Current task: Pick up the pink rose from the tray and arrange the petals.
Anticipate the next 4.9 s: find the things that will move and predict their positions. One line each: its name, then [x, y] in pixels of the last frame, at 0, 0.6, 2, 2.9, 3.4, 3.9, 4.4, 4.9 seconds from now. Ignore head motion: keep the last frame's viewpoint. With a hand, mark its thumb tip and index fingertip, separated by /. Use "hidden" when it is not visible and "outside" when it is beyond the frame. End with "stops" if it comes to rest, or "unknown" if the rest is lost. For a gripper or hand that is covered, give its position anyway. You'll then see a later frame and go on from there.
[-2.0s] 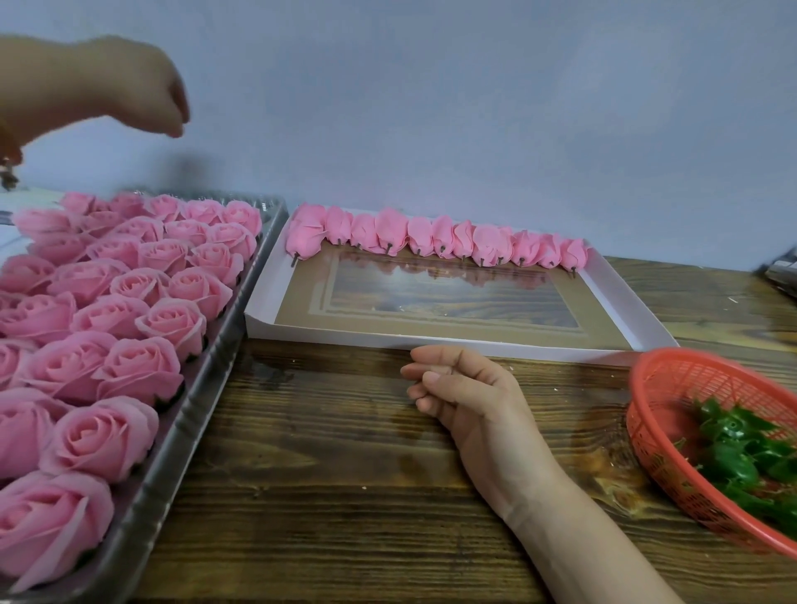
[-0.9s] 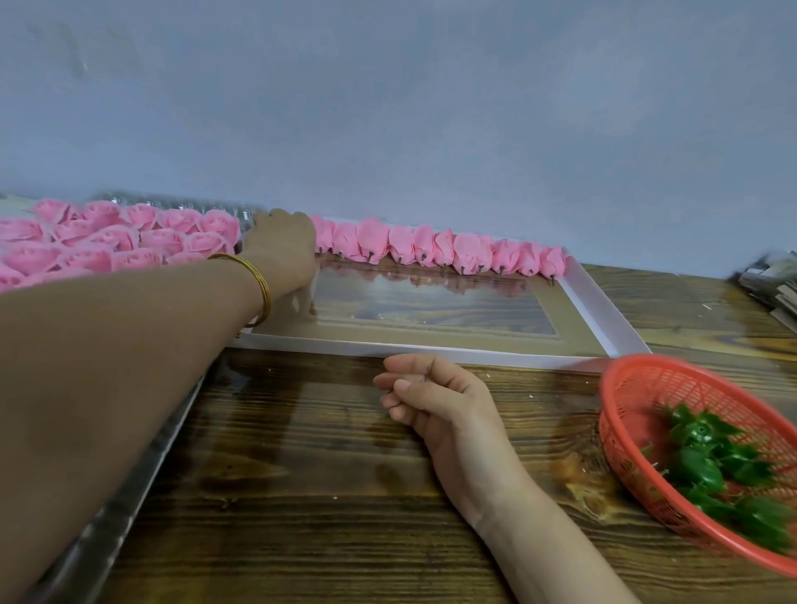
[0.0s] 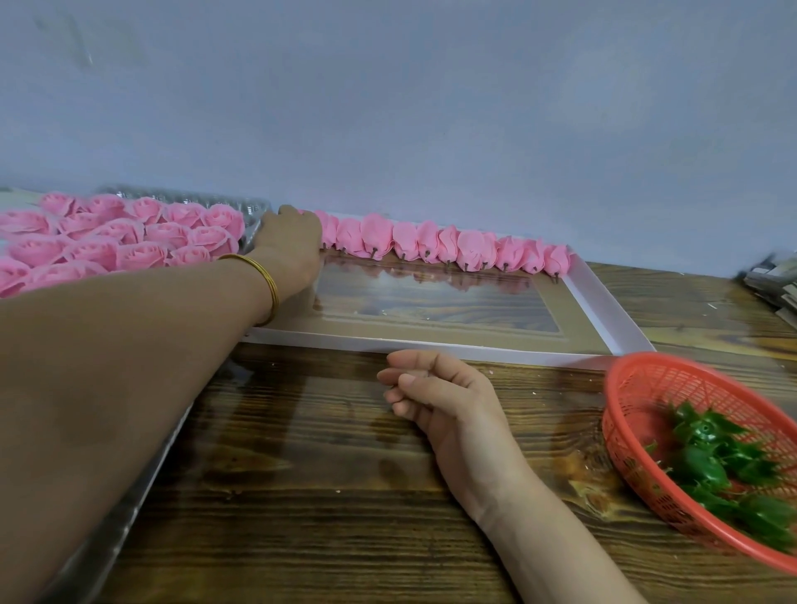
pink rose: hidden hidden [428, 342] [413, 344] [406, 341] [412, 339] [410, 342] [402, 344]
left hand: [302, 254]/[298, 229] [319, 245]/[318, 228] [439, 374]/[426, 344] [464, 361]/[446, 353] [439, 343]/[452, 356] [446, 339]/[453, 341] [443, 350]/[447, 357] [446, 351]/[459, 362]
right hand: [398, 385]/[385, 361] [400, 384]/[386, 360] [420, 362]/[423, 347] [426, 364]/[408, 348] [410, 384]/[408, 350] [409, 375]/[407, 342] [416, 383]/[397, 352] [405, 383]/[417, 353]

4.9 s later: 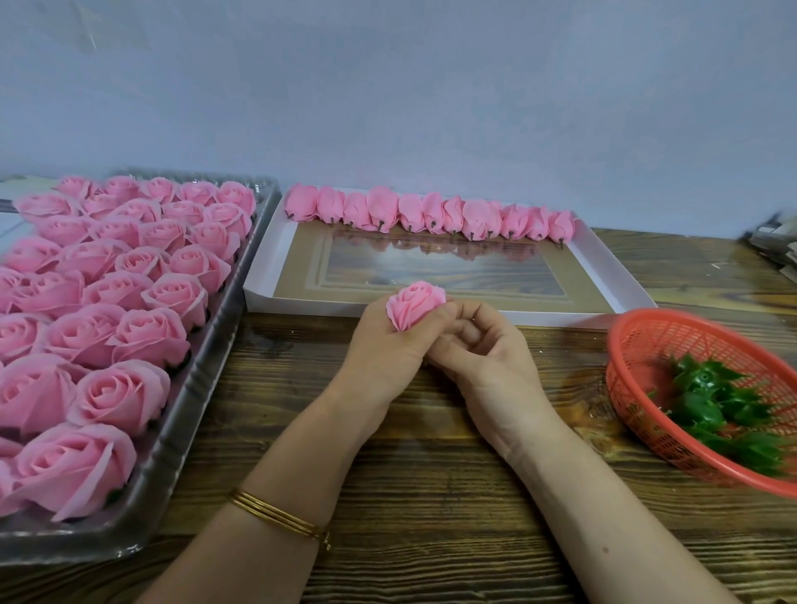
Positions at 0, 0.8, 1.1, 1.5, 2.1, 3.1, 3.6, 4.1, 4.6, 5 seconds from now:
pink rose: [415, 305] [423, 323] [425, 327] [425, 333] [425, 344] [421, 332] [421, 334] [410, 325] [396, 307] [403, 308]
left hand: [457, 310]/[469, 319] [454, 341]/[456, 327] [464, 346]/[474, 329] [465, 374]/[475, 332] [484, 403]/[463, 383] [476, 368]/[478, 338] [471, 367]/[474, 353] [445, 306]/[460, 328] [437, 286]/[430, 309] [443, 289]/[434, 308]
right hand: [419, 340]/[429, 315] [410, 334]/[420, 320] [440, 347]/[427, 304] [429, 351]/[419, 317] [428, 342]/[417, 337] [427, 341]/[430, 324] [442, 344]/[433, 337] [443, 339]/[436, 327] [402, 345]/[418, 329] [400, 351]/[424, 335]

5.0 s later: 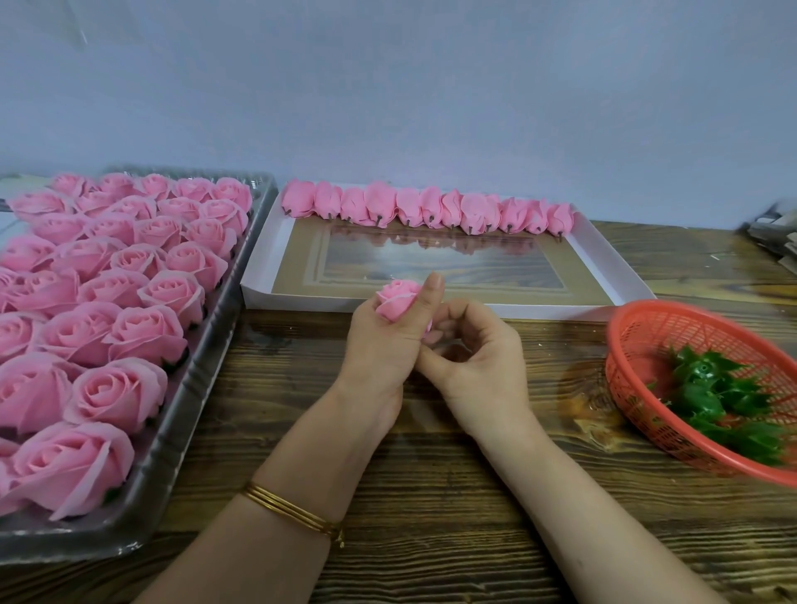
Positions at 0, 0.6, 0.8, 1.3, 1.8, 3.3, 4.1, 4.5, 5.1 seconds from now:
pink rose: [401, 303] [402, 301] [403, 302] [424, 321] [428, 329] [409, 304] [410, 307] stops
left hand: [442, 283]/[432, 302] [451, 284]/[443, 304] [451, 287]/[446, 303] [466, 321]/[456, 333] [459, 333]/[468, 320] [455, 293]/[449, 307] [462, 299]/[453, 323] [456, 293]/[456, 321] [454, 299]/[437, 329]
right hand: [399, 346]/[422, 330] [406, 344]/[415, 323] [402, 346]/[414, 325] [441, 304]/[442, 309] [429, 322]/[429, 307] [410, 357]/[401, 324] [411, 357]/[402, 322] [402, 359]/[406, 316] [450, 322]/[440, 310]

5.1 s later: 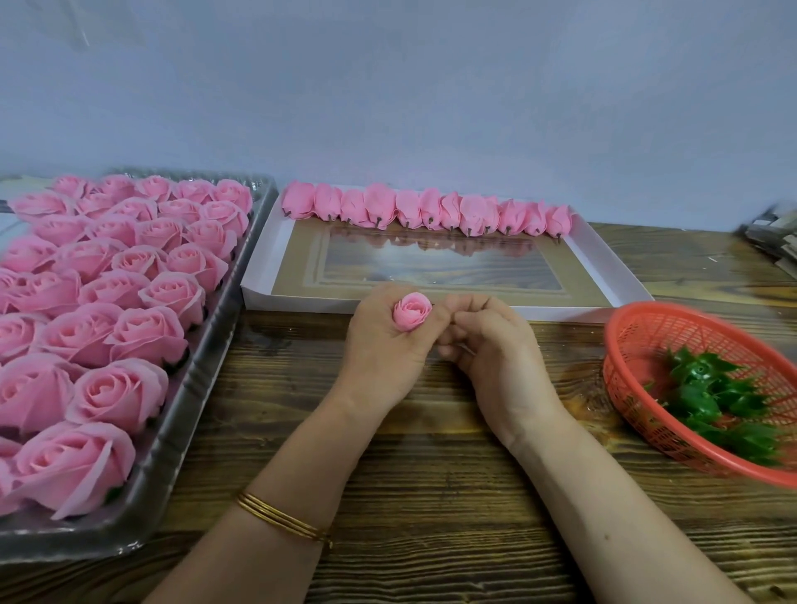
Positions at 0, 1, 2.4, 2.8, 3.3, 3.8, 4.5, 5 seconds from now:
pink rose: [411, 311] [427, 330] [404, 305] stops
left hand: [453, 300]/[436, 330] [468, 322]/[479, 313] [462, 300]/[453, 314] [455, 289]/[443, 312] [468, 300]/[471, 315] [461, 292]/[460, 315] stops
right hand: [449, 323]/[439, 311] [428, 319]/[423, 318] [392, 355]/[401, 314] [407, 358]/[398, 323] [408, 357]/[402, 324] [400, 355]/[404, 318] [407, 356]/[406, 334] [404, 358]/[410, 331]

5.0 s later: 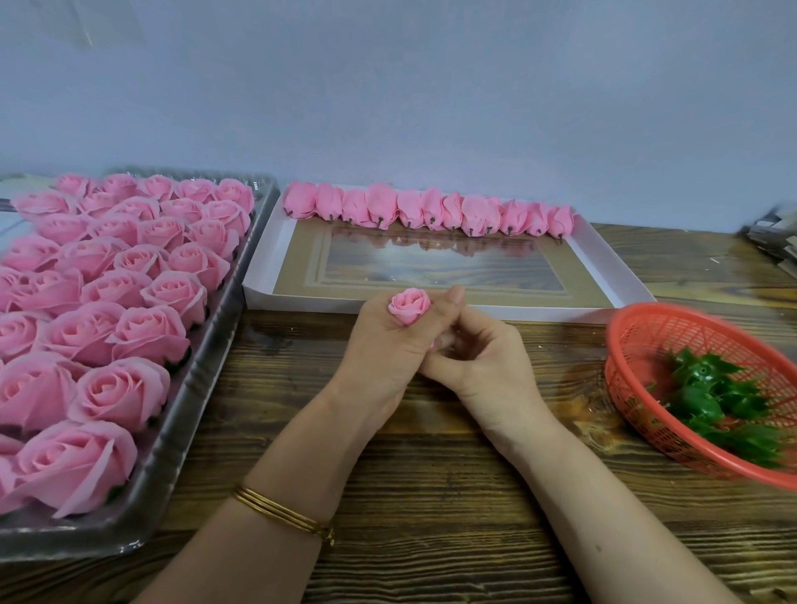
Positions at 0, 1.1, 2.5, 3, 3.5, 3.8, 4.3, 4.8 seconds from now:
pink rose: [408, 305] [425, 327] [406, 304] [411, 303] [415, 301] stops
left hand: [460, 297]/[459, 316] [471, 322]/[474, 318] [465, 302]/[459, 317] [457, 294]/[454, 323] [465, 301]/[458, 327] [462, 303]/[467, 318] [463, 303]/[464, 317] [477, 314]/[472, 328]
right hand: [406, 358]/[411, 331] [430, 321]/[430, 305] [405, 354]/[401, 316] [406, 358]/[410, 320] [414, 359]/[405, 335] [411, 359]/[408, 320] [408, 363]/[404, 326] [417, 365]/[409, 335]

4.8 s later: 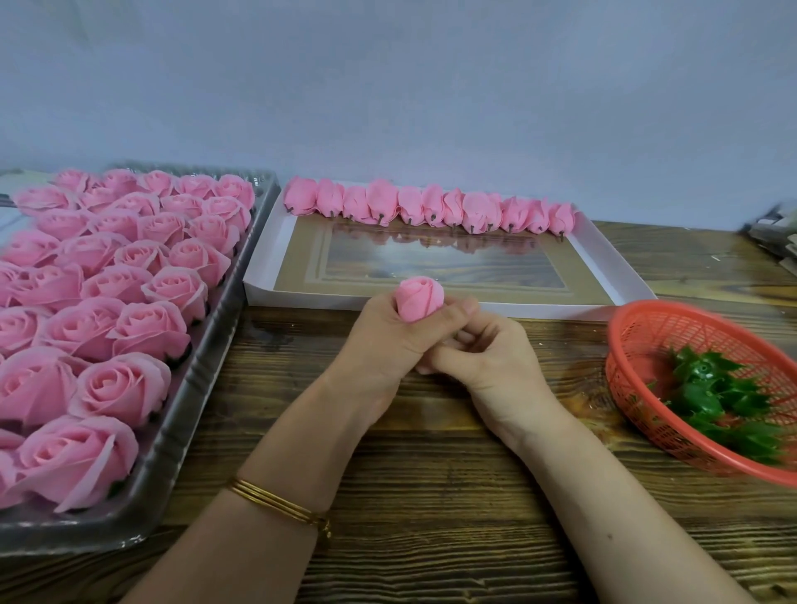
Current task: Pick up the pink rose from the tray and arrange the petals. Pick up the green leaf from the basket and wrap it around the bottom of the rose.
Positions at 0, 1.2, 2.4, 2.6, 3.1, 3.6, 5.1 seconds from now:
pink rose: [420, 299] [429, 326] [412, 299] [413, 297] [396, 294] stops
left hand: [479, 310]/[473, 325] [467, 327]/[470, 323] [462, 299]/[456, 319] [469, 295]/[457, 316] [445, 281]/[440, 310] stops
right hand: [418, 362]/[410, 332] [435, 314]/[429, 317] [414, 352]/[410, 330] [416, 350]/[410, 350] [433, 333]/[420, 319] [566, 268]/[562, 257] [688, 361]/[693, 338]

